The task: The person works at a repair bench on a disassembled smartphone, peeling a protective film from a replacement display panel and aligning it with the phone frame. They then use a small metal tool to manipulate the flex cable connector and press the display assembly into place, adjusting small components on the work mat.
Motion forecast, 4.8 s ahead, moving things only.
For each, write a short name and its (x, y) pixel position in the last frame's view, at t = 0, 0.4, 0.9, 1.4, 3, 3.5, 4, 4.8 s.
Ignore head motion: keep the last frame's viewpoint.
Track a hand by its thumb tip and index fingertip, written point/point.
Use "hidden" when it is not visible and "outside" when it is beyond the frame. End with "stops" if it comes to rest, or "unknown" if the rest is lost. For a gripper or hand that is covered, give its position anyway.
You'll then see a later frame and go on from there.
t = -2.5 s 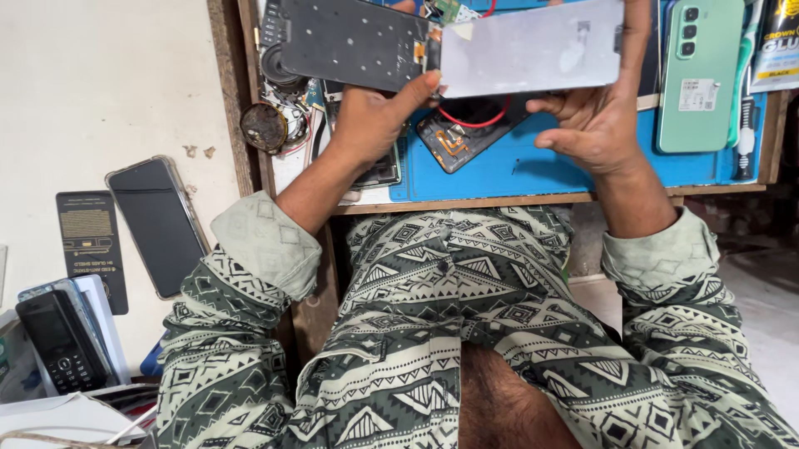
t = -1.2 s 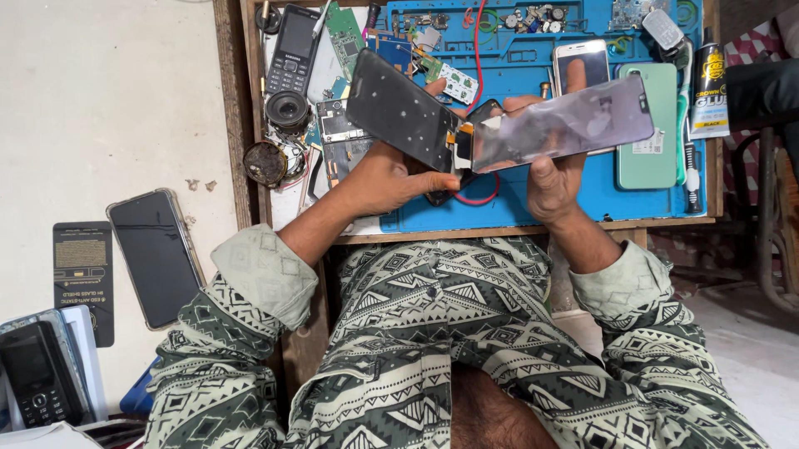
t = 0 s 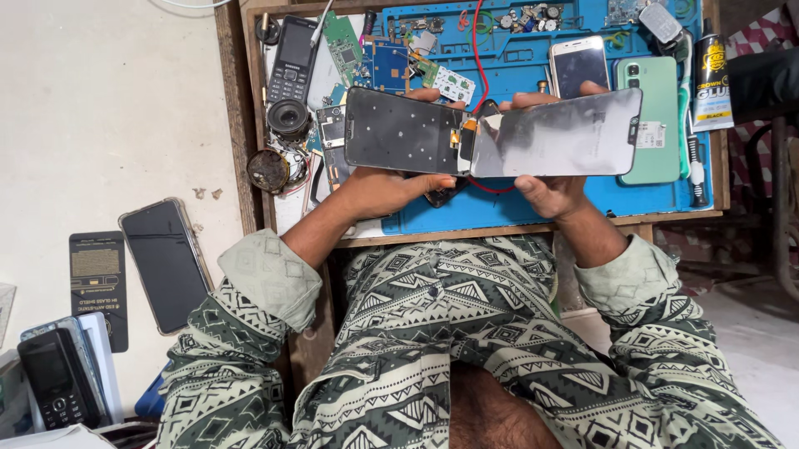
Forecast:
phone display panel with silver backing sheet: (477, 140) (475, 123) (462, 105) (458, 99) (413, 94) (417, 101) (421, 99) (428, 99)
left hand: (455, 184)/(437, 96) (435, 155)/(423, 86) (423, 128)/(426, 120) (413, 116)/(421, 116) (392, 101)/(391, 94) (366, 118)/(379, 119) (389, 108)/(392, 103) (404, 109)/(402, 98)
right hand: (516, 179)/(580, 87) (519, 162)/(576, 66) (519, 131)/(555, 57) (517, 125)/(517, 108) (654, 346)/(489, 290) unknown

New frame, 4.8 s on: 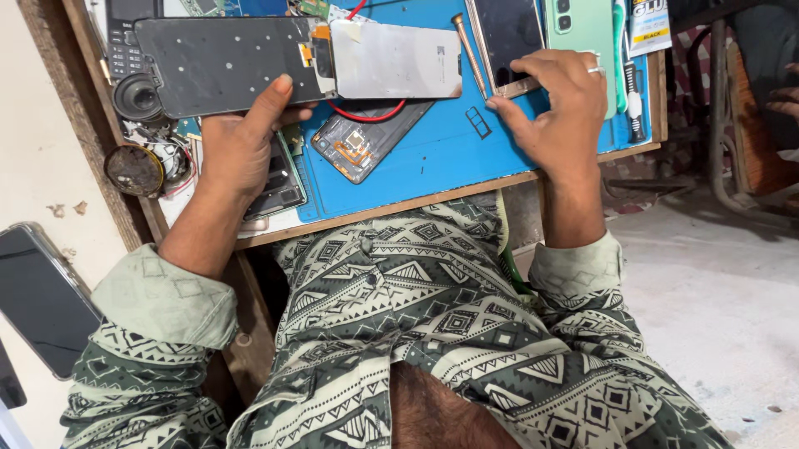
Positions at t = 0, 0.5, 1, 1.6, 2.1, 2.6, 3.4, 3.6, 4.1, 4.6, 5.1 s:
phone display panel with silver backing sheet: (315, 61) (313, 60) (317, 63) (320, 67) (321, 70) (329, 81) (328, 83) (328, 84) (326, 87) (331, 84) (333, 84)
white and gold smartphone: (509, 35) (509, 35) (509, 35) (453, 29) (459, 15) (508, 33) (492, 33) (486, 38) (496, 48) (538, 36) (516, 20)
left hand: (282, 82)/(281, 64) (282, 81)/(284, 66) (286, 86)/(287, 70) (288, 95)/(288, 81) (290, 94)/(297, 77) (297, 100)/(295, 78) (294, 113)/(289, 87) stops
right hand: (494, 98)/(519, 73) (524, 88)/(511, 75) (539, 109)/(533, 105) (465, 45)/(454, 3) (440, 37)/outside (453, 48)/outside (468, 49)/outside (454, 55)/outside (473, 56)/outside (532, 9)/outside (464, 38)/(481, 22)

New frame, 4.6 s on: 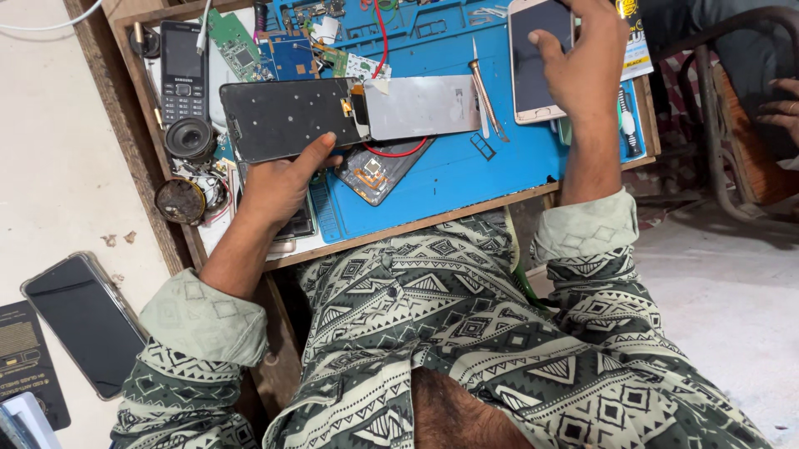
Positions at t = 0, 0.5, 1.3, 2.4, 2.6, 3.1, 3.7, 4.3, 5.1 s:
phone display panel with silver backing sheet: (358, 111) (360, 111) (353, 112) (332, 109) (338, 105) (364, 80) (363, 60) (316, 79) (336, 87)
white and gold smartphone: (542, 59) (521, 47) (518, 73) stops
dark phone back cover with orange flex: (385, 162) (385, 162) (385, 162) (385, 162) (385, 162) (385, 162) (415, 175) (547, 55) (544, 54)
metal tweezers: (479, 94) (479, 94) (479, 94) (461, 82) (465, 94) (477, 127) (494, 171) hidden hidden
red cable: (383, 47) (383, 47) (383, 47) (383, 47) (383, 47) (383, 47) (383, 47) (383, 47) (397, 152)
left hand: (327, 138)/(322, 119) (324, 138)/(321, 119) (310, 133)/(307, 118) (243, 97)/(279, 90) (231, 95)/(290, 85) (313, 67)/(309, 58) (264, 52)/(270, 50) (251, 71)/(254, 64) (276, 78)/(285, 60)
right hand: (533, 40)/(556, 1) (474, 66)/(488, 52) (469, 71)/(484, 64) (479, 81)/(469, 62) (513, 37)/(497, 33) (437, 206)/(429, 187) (439, 220)/(424, 212) (547, 98)/(543, 92) (384, 192)/(399, 167)

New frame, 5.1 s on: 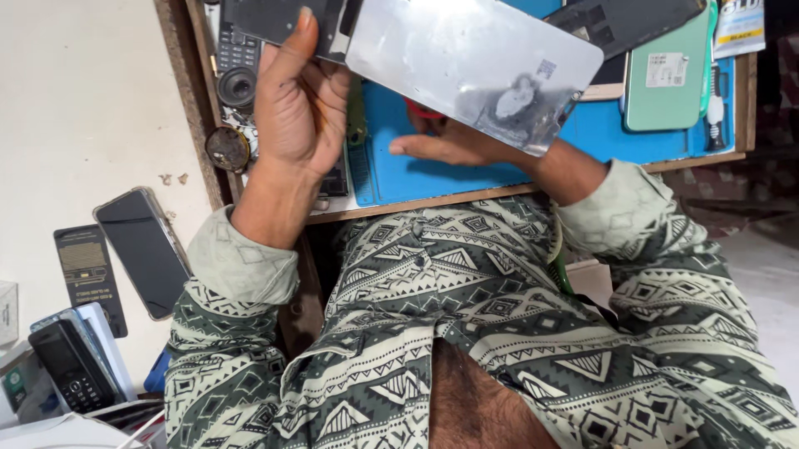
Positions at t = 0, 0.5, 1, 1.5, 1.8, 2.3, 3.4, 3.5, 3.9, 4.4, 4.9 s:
phone display panel with silver backing sheet: (362, 35) (356, 54) (399, 95) (392, 98) (412, 108) (424, 116) (441, 139) (444, 139) (452, 141) stops
metal tweezers: hidden hidden hidden hidden (509, 75) hidden (426, 9) (420, 23) (413, 27) (402, 31) (393, 38)
red cable: (424, 114) (572, 86) (565, 82) (566, 14) outside stops
blue circuit board: (274, 25) (274, 25) (274, 25) (274, 25) (274, 25) (274, 25) (274, 25) (274, 25) (250, 8) outside outside
keypad circuit board with small screen: (401, 21) (401, 21) (401, 21) (401, 21) (401, 21) (401, 21) (401, 21) (401, 21) (401, 21) (323, 21) (333, 31)
black Samsung keypad phone: (237, 44) (237, 44) (237, 44) (237, 44) (237, 44) (237, 44) (237, 44) (237, 44) (237, 44) (237, 44) (215, 31)
green circuit board: (254, 2) (254, 2) (254, 2) (254, 2) (254, 2) (254, 2) (254, 2) (254, 2) (254, 2) (254, 2) (224, 16)
left hand: (299, 21)/(311, 2) (302, 20)/(313, 17) (340, 47)/(345, 47) (302, 64)/(277, 34) (323, 71)/(291, 35) (356, 98)/(329, 34) (368, 126)/(366, 54) (364, 126)/(368, 57) (363, 123)/(377, 60) (362, 118)/(345, 31) (327, 107)/(317, 56)
right hand: (408, 156)/(428, 131) (571, 93)/(570, 86) (570, 105)/(559, 89) (534, 68)/(509, 40) (504, 45)/(479, 36) (457, 61)/(444, 58) (429, 60)/(438, 28) (409, 53)/(413, 15) (376, 24)/(381, 6) (364, 12)/outside (369, 8)/(367, 3)

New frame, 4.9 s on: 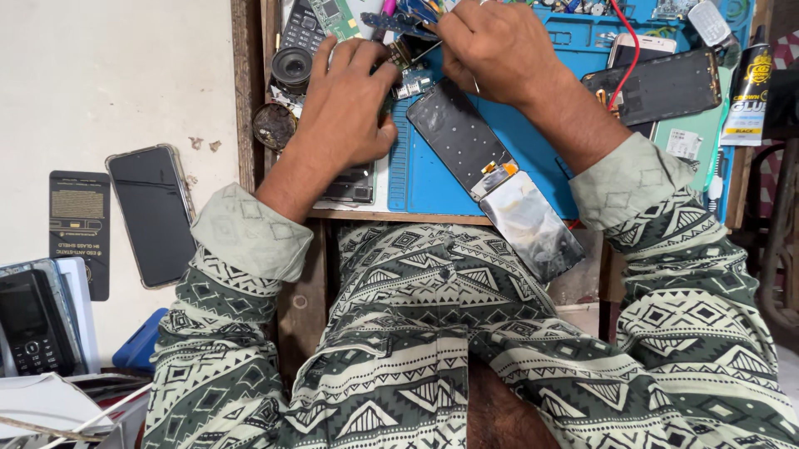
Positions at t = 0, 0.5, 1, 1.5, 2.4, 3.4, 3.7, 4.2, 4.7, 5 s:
phone display panel with silver backing sheet: (494, 180) (494, 180) (494, 180) (494, 180) (494, 180) (494, 180) (494, 180) (500, 177) (508, 166) (509, 170)
metal tweezers: (472, 75) (503, 76) (547, 69) (553, 76) (567, 88) (539, 55) (530, 44) (545, 142) (589, 159) (579, 169)
blue circuit board: (422, 12) (446, 13) (502, 5) outside outside (408, 11) hidden hidden hidden hidden
keypad circuit board with small screen: (409, 52) (413, 51) (416, 47) (419, 67) (402, 15) (321, 48) (326, 49) (290, 87) stops
black Samsung keypad phone: (305, 25) (300, 27) (300, 24) outside outside hidden hidden hidden hidden hidden
green circuit board: (335, 16) (316, 17) (310, 9) (298, 5) outside hidden hidden hidden hidden hidden
left hand: (386, 120)/(391, 72) (408, 100)/(399, 52) (397, 99)/(397, 43) (395, 103)/(398, 35) (423, 65)/(417, 22) (336, 90)/(298, 23) (358, 88)/(328, 31) (442, 176)/(474, 109) (451, 171)/(470, 97) (446, 175)/(470, 103)
right hand: (455, 42)/(458, 38) (481, 38)/(487, 39) (533, 37)/(536, 36) (528, 50)/(537, 42) (539, 52)/(554, 47) (412, 44)/(438, 38) (532, 57)/(519, 42) (553, 148)/(547, 132) (557, 144)/(555, 140) (548, 155)/(544, 146)

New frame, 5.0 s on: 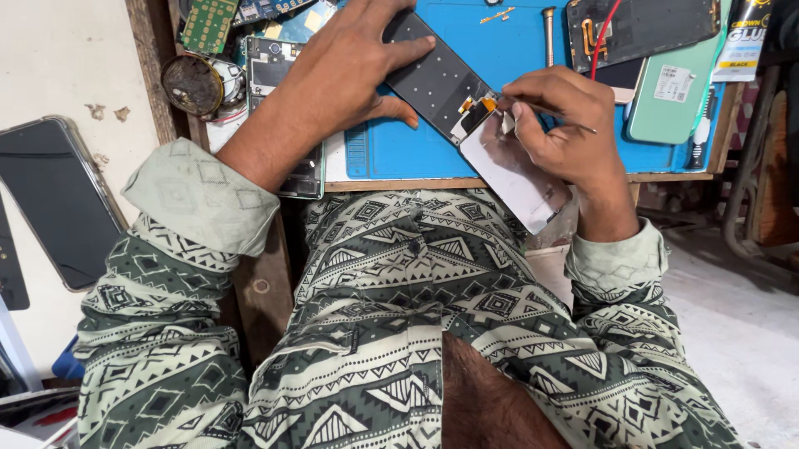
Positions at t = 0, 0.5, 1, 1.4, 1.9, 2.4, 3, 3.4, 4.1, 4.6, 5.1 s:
metal tweezers: (552, 116) (548, 116) (538, 121) (527, 104) (525, 95) (548, 104) (547, 124) (543, 127) (548, 127) (545, 129) (521, 104)
left hand: (407, 130)/(428, 43) (408, 127)/(428, 46) (406, 125)/(430, 49) (405, 126)/(426, 50) (416, 117)/(423, 45) (409, 115)/(409, 45) (411, 116)/(410, 41) (411, 116)/(410, 41) (412, 116)/(411, 43) stops
right hand: (518, 102)/(513, 91) (517, 99)/(506, 91) (509, 105)/(499, 91) (495, 87)/(482, 78) (491, 79)/(477, 72) (514, 88)/(514, 81) (517, 110)/(514, 98) (513, 110)/(512, 101) (515, 112)/(517, 102) (511, 111)/(515, 103) (485, 80)/(480, 75)

